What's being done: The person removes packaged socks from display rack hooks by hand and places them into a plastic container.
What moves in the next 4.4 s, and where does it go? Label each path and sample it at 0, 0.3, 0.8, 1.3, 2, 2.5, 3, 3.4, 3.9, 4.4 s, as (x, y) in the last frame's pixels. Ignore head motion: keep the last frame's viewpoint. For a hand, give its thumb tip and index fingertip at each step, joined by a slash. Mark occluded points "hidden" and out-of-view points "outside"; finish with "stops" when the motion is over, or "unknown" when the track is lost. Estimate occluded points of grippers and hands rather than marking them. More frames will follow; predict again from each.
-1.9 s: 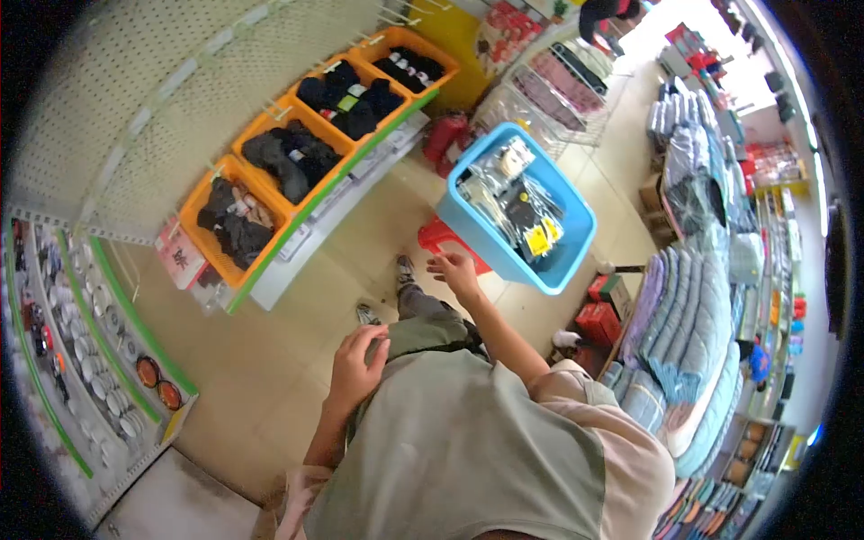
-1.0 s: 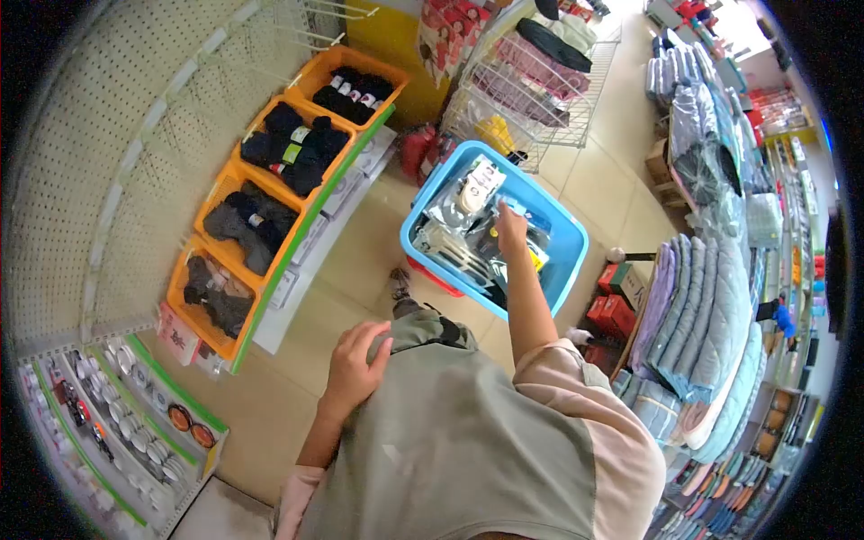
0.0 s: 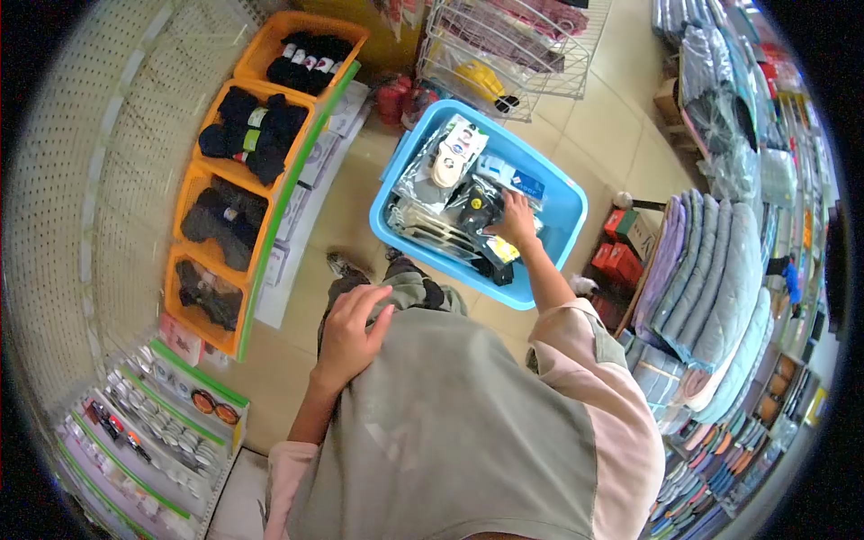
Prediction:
black sock pack with yellow label: (487, 224) (488, 226) (489, 224) (491, 223) (523, 213) (433, 208) (305, 318) (271, 456) (247, 458) (210, 460)
left hand: (388, 309)/(386, 291) (380, 304)/(377, 284) (384, 304)/(381, 284) (392, 307)/(391, 288) (406, 308)/(407, 289) (413, 290)/(385, 241) (297, 374)/(287, 343) (263, 467)/(261, 439) (203, 481)/(175, 456) (223, 483)/(224, 450)
right hand: (489, 232)/(504, 191) (489, 232)/(503, 191) (488, 237)/(506, 206) (490, 237)/(505, 207) (531, 238)/(549, 219) (437, 216)/(433, 181) (329, 347)/(322, 316) (243, 457)/(204, 411) (243, 461)/(238, 438) (203, 465)/(190, 452)

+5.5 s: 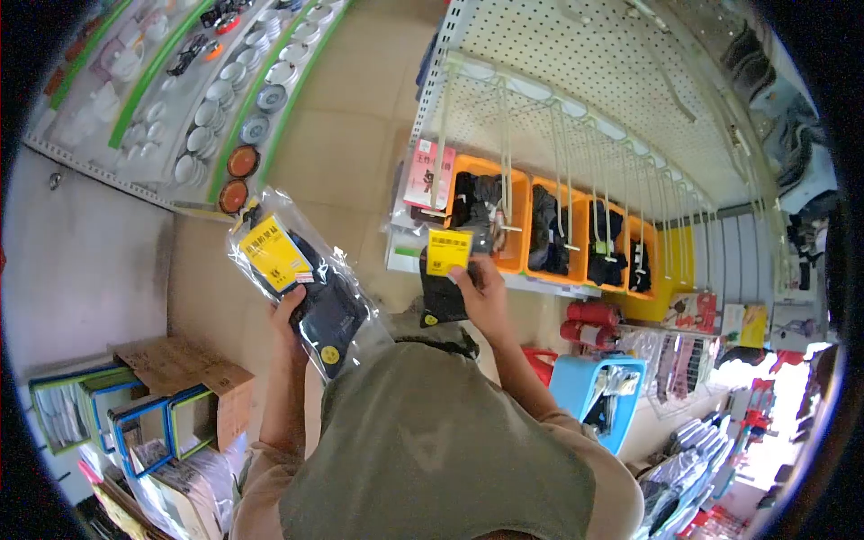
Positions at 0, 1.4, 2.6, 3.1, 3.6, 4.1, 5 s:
black sock pack with yellow label: (447, 274) (426, 181) (401, 147) stops
navy sock pack with yellow label: (300, 286) (282, 280) (316, 281) (344, 259) (387, 261) (413, 259) (416, 187)
black sock pack with yellow label: hidden hidden hidden (318, 280) (298, 284) (308, 284) (312, 277)
gray sock pack with black label: hidden hidden (280, 230) (274, 253) hidden hidden hidden
left hand: (302, 291)/(306, 273) (310, 289)/(308, 275) (329, 288)/(324, 274) (302, 282)/(311, 278) (276, 284)/(285, 279) (286, 284)/(296, 280) (289, 277)/(300, 275)
right hand: (457, 271)/(462, 264) (441, 177)/(442, 173) (364, 290)/(371, 268) (391, 256)/(391, 253) (419, 272)/(422, 265) (437, 274)/(438, 263) (444, 202)/(445, 200)

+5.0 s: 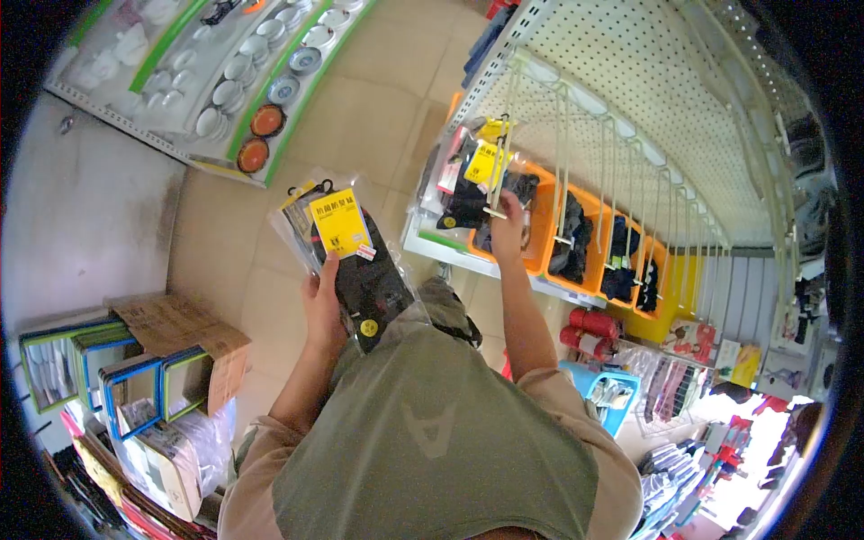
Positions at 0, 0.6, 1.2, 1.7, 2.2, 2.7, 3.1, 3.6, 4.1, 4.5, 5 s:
navy sock pack with yellow label: (474, 181) (483, 154) (478, 146) (478, 146) (478, 146) (478, 146) (478, 146) hidden hidden hidden hidden
black sock pack with yellow label: (355, 259) (350, 251) (359, 254) (393, 261) (422, 245) (457, 247) (467, 221) (473, 173) (478, 157) stops
gray sock pack with yellow label: hidden hidden hidden (358, 248) (344, 255) (332, 253) (358, 253) (364, 251) (367, 253) (388, 259) (439, 251)
gray sock pack with black label: hidden hidden hidden (325, 242) (294, 241) (284, 244) (306, 232) (308, 229) (311, 230) (336, 238) (345, 262)
left hand: (332, 256)/(340, 254) (329, 250)/(337, 245) (336, 252)/(344, 248) (346, 264)/(353, 258) (328, 261)/(326, 253) (315, 258)/(318, 249) (337, 256)/(338, 248) (344, 256)/(346, 248) (348, 258)/(349, 250) (369, 262)/(369, 255) (341, 271)/(351, 269)
right hand: (492, 198)/(493, 196) (500, 169)/(498, 170) (471, 221)/(469, 219) (408, 255)/(415, 257) (437, 241)/(439, 242) (472, 256)/(473, 255) (480, 228)/(483, 236) (490, 187)/(488, 183) (501, 197)/(503, 194) (416, 257)/(415, 249) (452, 243)/(451, 240)

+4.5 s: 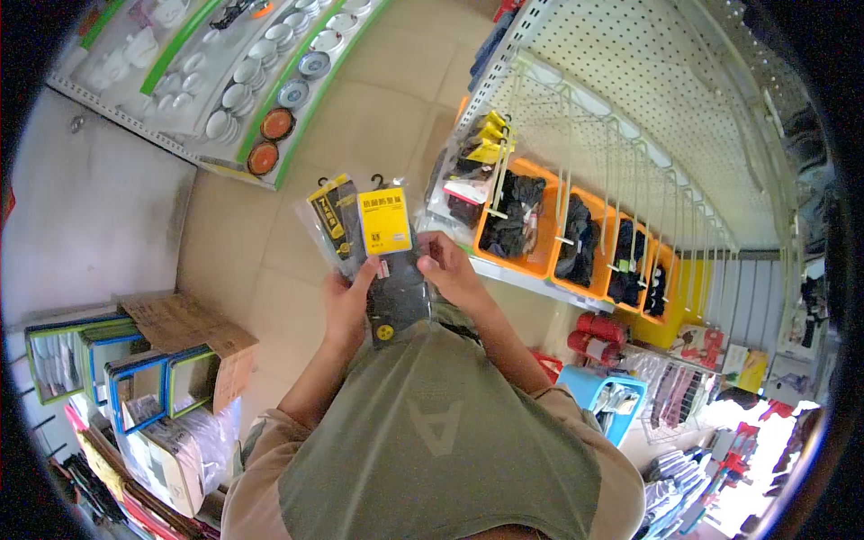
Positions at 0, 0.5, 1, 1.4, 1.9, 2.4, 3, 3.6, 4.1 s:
gray sock pack with yellow label: (390, 256) (442, 251) (462, 257) (467, 250) (476, 211) (479, 185) (475, 174) stops
gray sock pack with black label: (340, 236) (349, 260) (334, 255) (353, 252) (362, 250) (366, 253) (400, 264) (403, 273) (405, 266)
left hand: (372, 260)/(372, 254) (344, 269)/(354, 267) (322, 260)/(330, 253) (344, 262)/(351, 256) (351, 260)/(360, 256) (356, 258)/(366, 265) (391, 270)/(398, 277) (391, 278)/(398, 282) (396, 279)/(398, 281)
right hand: (418, 256)/(418, 248) (455, 243)/(454, 240) (475, 259)/(478, 246) (481, 253)/(482, 251) (487, 217)/(489, 219) (491, 195)/(495, 197) (434, 245)/(422, 242) (443, 250)/(443, 247) (447, 241)/(447, 237)

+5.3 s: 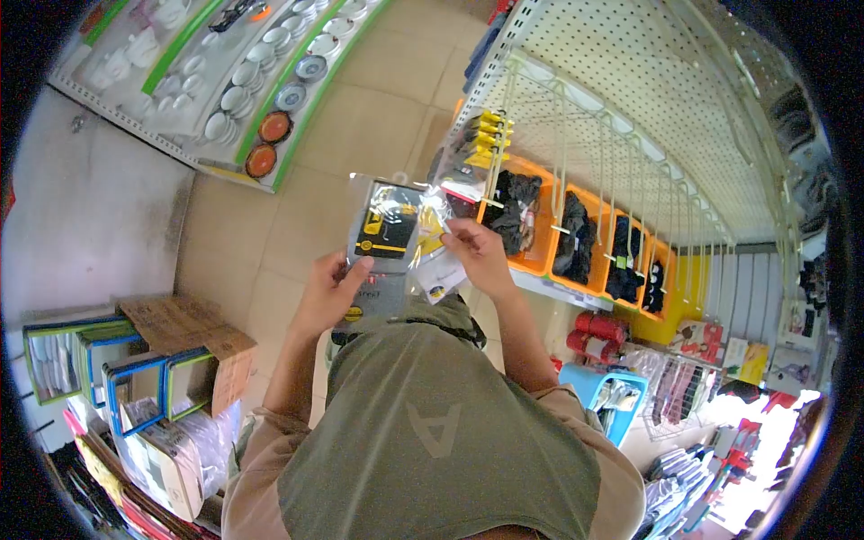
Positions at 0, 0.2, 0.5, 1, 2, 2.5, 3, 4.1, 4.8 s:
white sock pack with yellow label: (437, 246) (440, 243) (459, 237) (466, 228) (472, 186) (475, 180) (470, 167) stops
gray sock pack with black label: (382, 250) (380, 245) (389, 250) (394, 250) (393, 257) (396, 255) (393, 238) (465, 233) (464, 231)
left hand: (369, 261)/(373, 261) (369, 258)/(373, 265) (375, 260)/(379, 274) (379, 263)/(380, 278) (380, 269)/(387, 268) (381, 265)/(387, 271) (378, 254)/(375, 259) (398, 271)/(397, 269) (398, 270)/(399, 268)
right hand: (446, 240)/(448, 234) (456, 245)/(457, 241) (474, 247)/(473, 243) (484, 237)/(481, 236) (497, 188)/(494, 184) (494, 191)/(496, 184) (449, 248)/(442, 238) (477, 233)/(476, 234) (474, 230)/(475, 230)

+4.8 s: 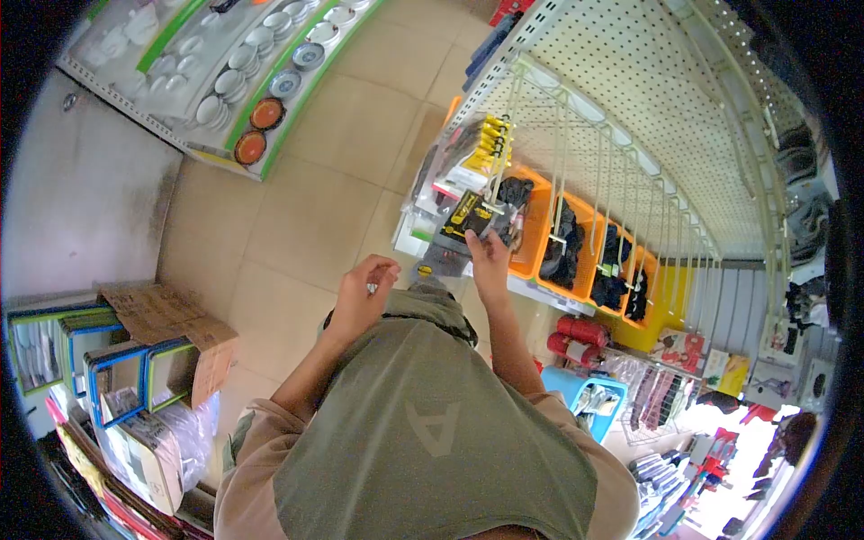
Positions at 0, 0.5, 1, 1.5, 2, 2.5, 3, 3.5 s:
gray sock pack with black label: (459, 234) (468, 204) (469, 187) (469, 179) stops
left hand: (393, 271)/(394, 269) (392, 268)/(392, 267) (389, 267)/(389, 268) (396, 266)/(396, 265) (401, 265)/(402, 263) (400, 267)/(399, 266) (401, 273)/(402, 271) (407, 291)/(407, 290)
right hand: (470, 234)/(471, 233) (476, 209)/(478, 216) (485, 200)/(488, 194) (495, 194)/(498, 189) (496, 188)/(498, 187) (496, 194)/(497, 188) (498, 205)/(504, 199) (490, 238)/(494, 231)

